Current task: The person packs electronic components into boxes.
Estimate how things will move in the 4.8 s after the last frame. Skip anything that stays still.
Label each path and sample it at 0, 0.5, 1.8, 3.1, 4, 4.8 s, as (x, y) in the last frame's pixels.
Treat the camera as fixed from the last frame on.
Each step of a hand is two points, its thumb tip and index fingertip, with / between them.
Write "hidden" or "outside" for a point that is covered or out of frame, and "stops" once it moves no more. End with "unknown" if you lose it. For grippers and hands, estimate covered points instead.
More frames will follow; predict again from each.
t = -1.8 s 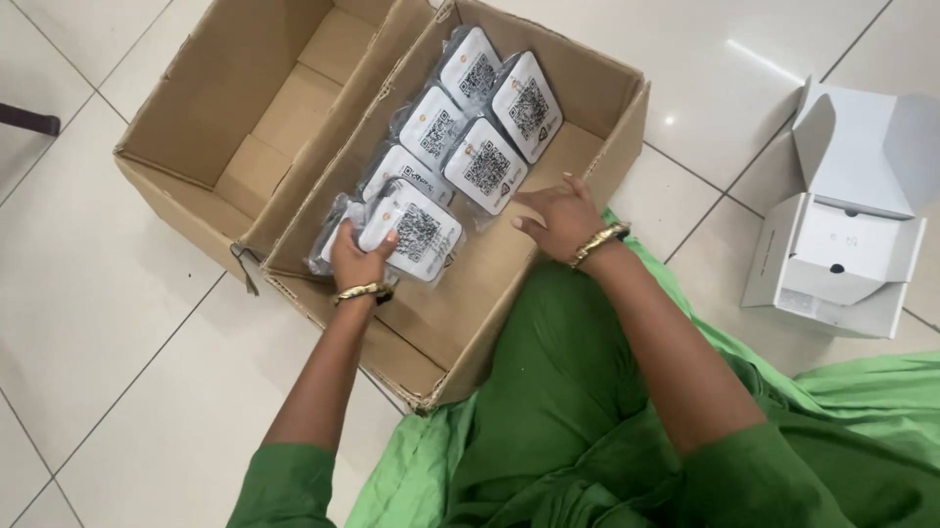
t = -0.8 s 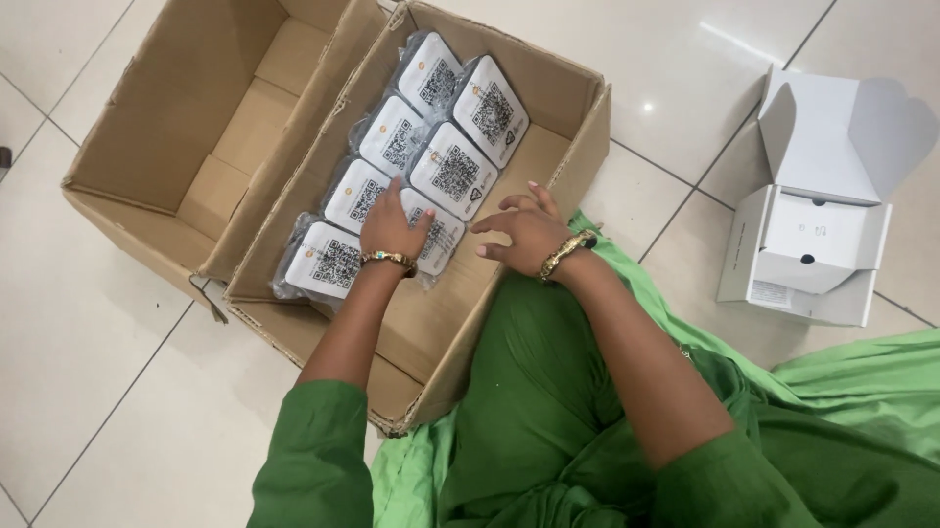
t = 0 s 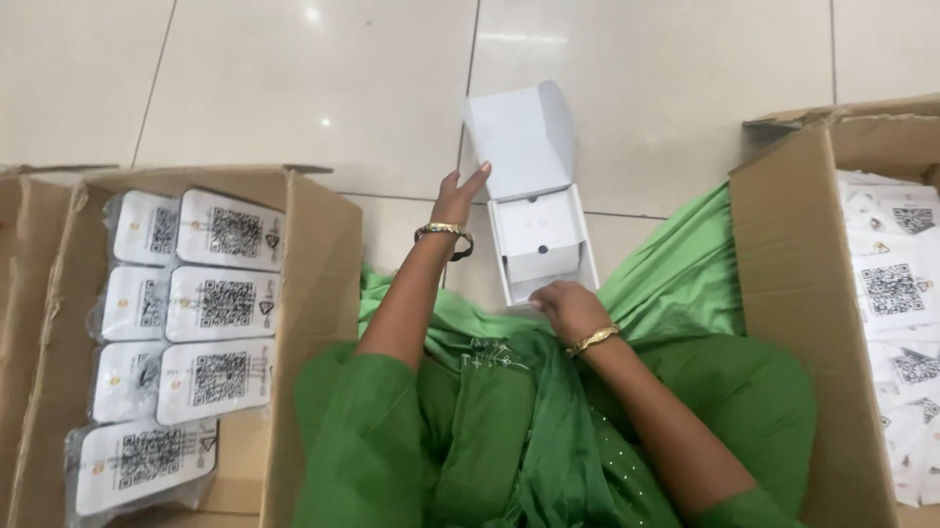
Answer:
white product box: (540, 246) (554, 243) (533, 252) (545, 238) (542, 244) (545, 219)
left hand: (486, 169)/(454, 170) (524, 196)/(488, 124) (495, 229)/(499, 168) (514, 232)/(517, 177) (480, 230)/(506, 186) (511, 293)/(502, 280)
right hand: (542, 299)/(539, 294) (572, 285)/(580, 279) (567, 251)/(596, 186) (576, 244)/(601, 187) (593, 251)/(582, 207) (575, 299)/(584, 252)

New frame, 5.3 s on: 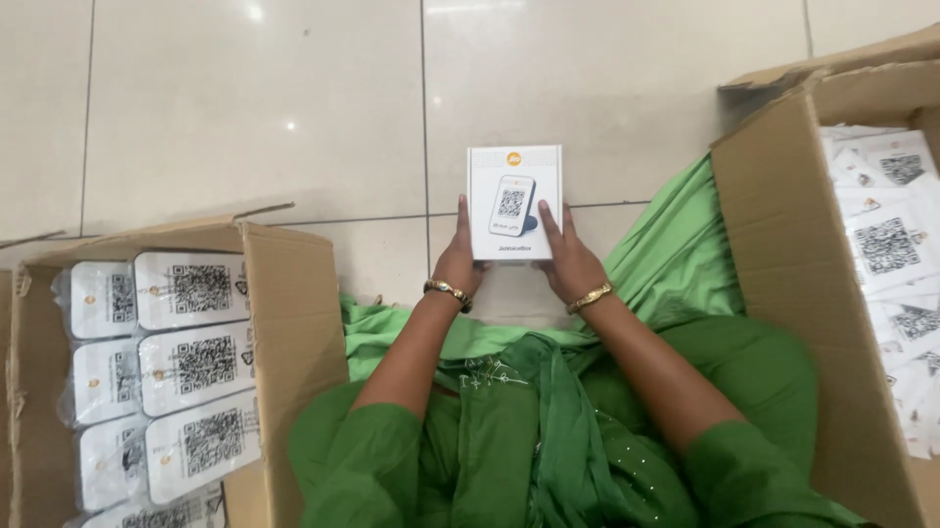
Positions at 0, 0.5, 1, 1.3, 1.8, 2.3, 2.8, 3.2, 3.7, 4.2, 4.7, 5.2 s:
white product box: (515, 204) (533, 189) hidden hidden hidden hidden hidden hidden hidden hidden hidden hidden
white product box: hidden hidden hidden (648, 16) (592, 267) (544, 231) (545, 234) (545, 238) (555, 236) (559, 240) (567, 225) (623, 226)
white QR code card: hidden hidden hidden hidden hidden hidden hidden hidden hidden (556, 239) (563, 210) outside
left hand: (486, 265)/(456, 198) (515, 238)/(478, 187) (589, 280)/(594, 242) (616, 314)/(630, 275) (549, 293)/(515, 237) (522, 244)/(504, 237) (514, 238)/(517, 259) (506, 231)/(513, 263) (514, 263)/(500, 317) (534, 235)/(510, 182) (575, 245)/(521, 182) outside
right hand: (537, 267)/(546, 199) (567, 211)/(584, 199) unknown

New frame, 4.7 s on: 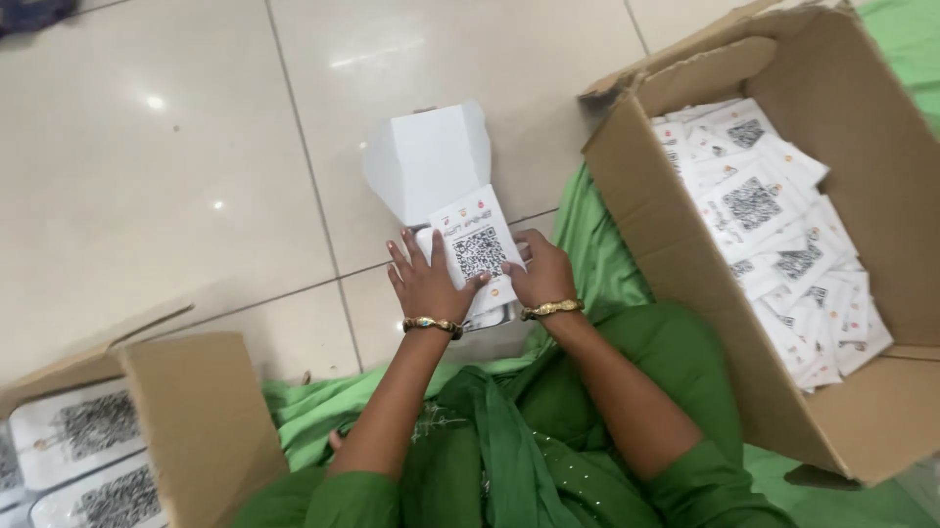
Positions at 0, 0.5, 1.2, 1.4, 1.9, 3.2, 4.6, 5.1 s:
white product box: (470, 267) (509, 260) (477, 269) (469, 280) (471, 281) (374, 338) (425, 283) (424, 284)
white QR code card: (476, 249) (812, 171) (775, 232) stops
plastic-wrapped QR code speaker: hidden (470, 270) (470, 270) (467, 280) (471, 280) outside outside outside
left hand: (490, 280)/(427, 235) (778, 183)/(792, 128) (444, 321)/(410, 279) (459, 341)/(414, 280) (467, 337)/(421, 271) outside (345, 220)/(343, 233) (329, 234)/(341, 240)
right hand: (502, 268)/(515, 238) (860, 208)/(916, 193) (499, 260)/(500, 227) (479, 274)/(496, 228) (465, 254)/(492, 223) outside (458, 336)/(440, 336) (451, 343)/(429, 341)

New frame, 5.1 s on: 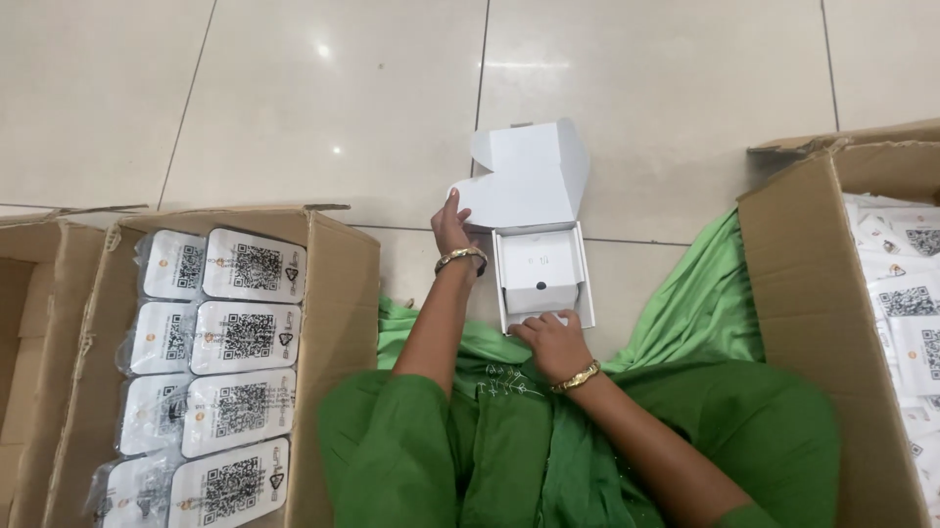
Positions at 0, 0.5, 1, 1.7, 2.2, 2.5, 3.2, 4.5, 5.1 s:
white product box: (542, 276) (540, 268) (562, 265) (564, 273) (555, 267) (541, 242) (531, 231) hidden hidden
left hand: (460, 191)/(462, 200) (460, 178)/(476, 180) (515, 269)/(524, 214) (529, 295)/(532, 218) (472, 287)/(529, 234) (494, 263)/(475, 236) (504, 294)/(492, 218) (562, 297)/(573, 272) (552, 318)/(558, 282)
right hand: (535, 339)/(513, 328) (527, 331)/(510, 321) (607, 269)/(634, 209) (615, 279)/(632, 224) (651, 342)/(601, 278) (587, 292)/(606, 270) (563, 291)/(561, 232) unknown

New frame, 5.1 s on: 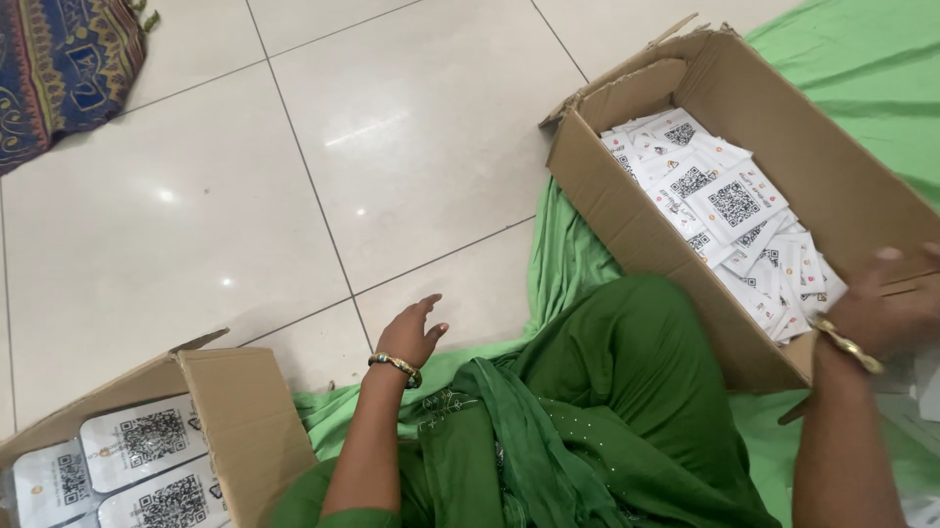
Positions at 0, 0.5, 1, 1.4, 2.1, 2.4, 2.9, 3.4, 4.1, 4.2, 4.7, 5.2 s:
left hand: (446, 328)/(438, 297) (309, 389)/(277, 359) outside outside outside outside (111, 479)/(125, 491) (142, 420)/(80, 419) (134, 420)/(94, 409) (191, 431)/(186, 399) (226, 444)/(207, 410) (222, 476)/(201, 435)
right hand: (883, 274)/(910, 253) (447, 345)/(441, 324) (426, 345)/(422, 338) (433, 347)/(429, 340) (434, 347)/(429, 339) (433, 351)/(429, 342) (433, 358)/(428, 343) stops

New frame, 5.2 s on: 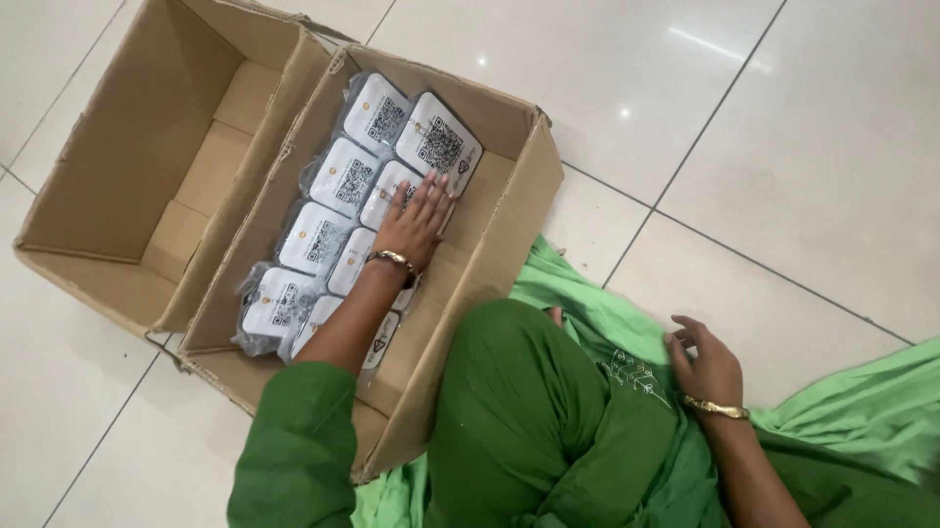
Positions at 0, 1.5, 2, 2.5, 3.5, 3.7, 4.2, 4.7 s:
white product box: hidden outside (674, 242) (688, 223) (705, 240) (700, 253) (723, 259) (732, 264)
left hand: (439, 239)/(454, 196) (391, 276)/(364, 247) (642, 271)/(595, 226) (644, 246)/(599, 219) (647, 246)/(639, 240) (641, 255)/(633, 243) (644, 264)/(636, 228) (684, 292)/(665, 227)
right hand: (668, 338)/(677, 318) (545, 274)/(537, 244) (686, 289)/(714, 240) (713, 302)/(707, 294) (736, 277)/(717, 287) (718, 290)/(693, 304) (858, 251)/(916, 227) (720, 296)/(757, 282)

